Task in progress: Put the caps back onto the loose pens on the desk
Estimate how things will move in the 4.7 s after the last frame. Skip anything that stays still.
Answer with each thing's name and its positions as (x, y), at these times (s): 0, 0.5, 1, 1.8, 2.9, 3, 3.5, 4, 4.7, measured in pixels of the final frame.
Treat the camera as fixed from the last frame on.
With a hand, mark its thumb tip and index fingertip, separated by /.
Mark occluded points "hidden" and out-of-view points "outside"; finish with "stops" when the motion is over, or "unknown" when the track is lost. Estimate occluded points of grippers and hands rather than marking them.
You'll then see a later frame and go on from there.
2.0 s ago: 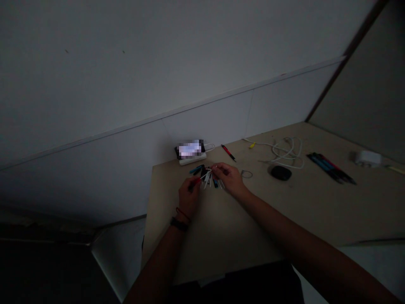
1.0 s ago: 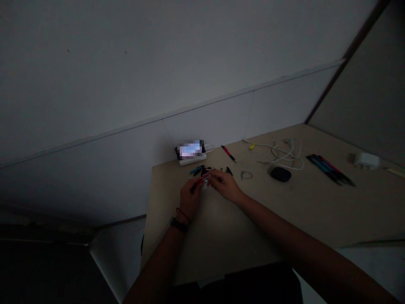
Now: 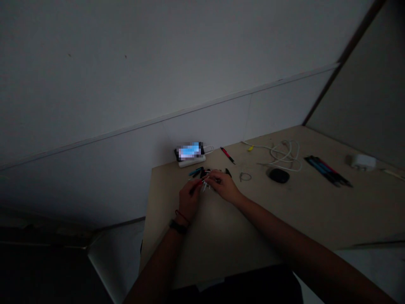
red and black pen barrel: (196, 187) (190, 184) (189, 185) (188, 186) (189, 186) (189, 186) (188, 186) (188, 186) (193, 191)
left hand: (201, 186)/(203, 181) (194, 182)/(194, 179) (193, 182)/(194, 179) (193, 183)/(194, 179) (193, 184)/(195, 180) (194, 184)/(196, 180) (194, 184)/(195, 180) (192, 184)/(194, 182) (199, 186)/(200, 192)
right hand: (205, 179)/(204, 183) (203, 189)/(198, 185) (202, 195)/(197, 185) (202, 196)/(197, 187) (203, 198)/(195, 189) (203, 198)/(194, 192) (205, 195)/(199, 198) (207, 189)/(199, 188) (205, 186)/(204, 187)

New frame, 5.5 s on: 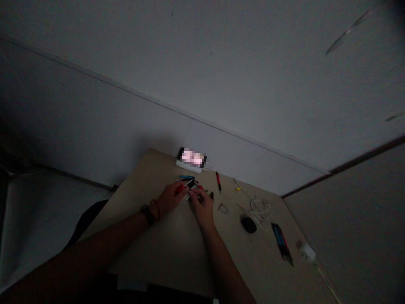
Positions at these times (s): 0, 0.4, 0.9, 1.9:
left hand: (189, 189)/(186, 194) (189, 191)/(185, 196) (191, 194)/(185, 201) (192, 197)/(187, 203)
right hand: (191, 193)/(190, 194) (195, 190)/(194, 192) (204, 188)/(203, 187) (196, 191)/(196, 190)

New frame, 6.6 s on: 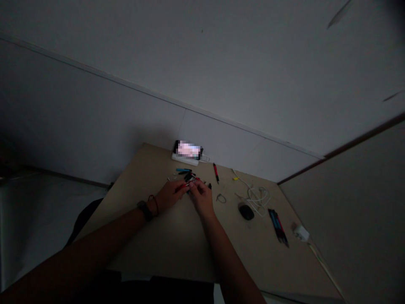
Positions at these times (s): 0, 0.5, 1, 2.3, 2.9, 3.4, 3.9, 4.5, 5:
red and black pen barrel: (181, 187) (181, 188) (181, 188) (180, 186) (179, 186) (179, 186) (171, 177) stops
left hand: (189, 188)/(184, 196) (189, 187)/(184, 195) (188, 187)/(184, 195) (188, 185)/(183, 194) (187, 184)/(182, 194) (187, 184)/(182, 193) (179, 172)/(181, 179) (175, 169)/(177, 177) (176, 170)/(179, 178)

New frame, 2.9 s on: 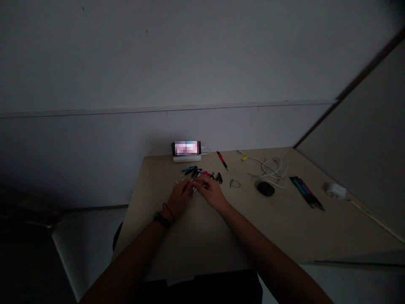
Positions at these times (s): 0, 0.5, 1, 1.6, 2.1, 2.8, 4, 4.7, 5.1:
red and black pen barrel: (186, 187) (186, 187) (176, 182) (173, 181) (173, 181) (174, 182) (180, 183) (185, 187) (186, 187)
black pen barrel piece: hidden hidden (218, 179) (218, 179) (218, 179) (214, 178) (206, 180) (206, 171) (208, 170)
left hand: (193, 183)/(192, 193) (193, 183)/(192, 193) (180, 175)/(186, 180) (176, 174)/(182, 179) (177, 174)/(184, 180) (178, 173)/(184, 179) (186, 177)/(189, 183) (193, 182)/(194, 190) (196, 184)/(193, 193)
right hand: (192, 183)/(192, 184) (192, 183)/(192, 184) (209, 170)/(206, 172) (227, 163)/(222, 166) (217, 171)/(216, 169) (210, 179)/(210, 178) (201, 180)/(199, 179) (208, 171)/(208, 169) (213, 168)/(213, 166)

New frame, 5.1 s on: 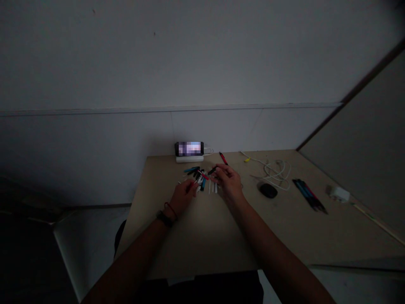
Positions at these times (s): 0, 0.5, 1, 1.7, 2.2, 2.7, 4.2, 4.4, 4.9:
black pen barrel piece: (212, 171) (209, 172) (209, 175) (211, 181) stops
right hand: (216, 169)/(216, 167) (212, 172)/(212, 169) (206, 177)/(206, 174) (201, 181)/(202, 180) (201, 182)/(203, 181) (201, 182)/(203, 181) (201, 182)/(199, 178) stops

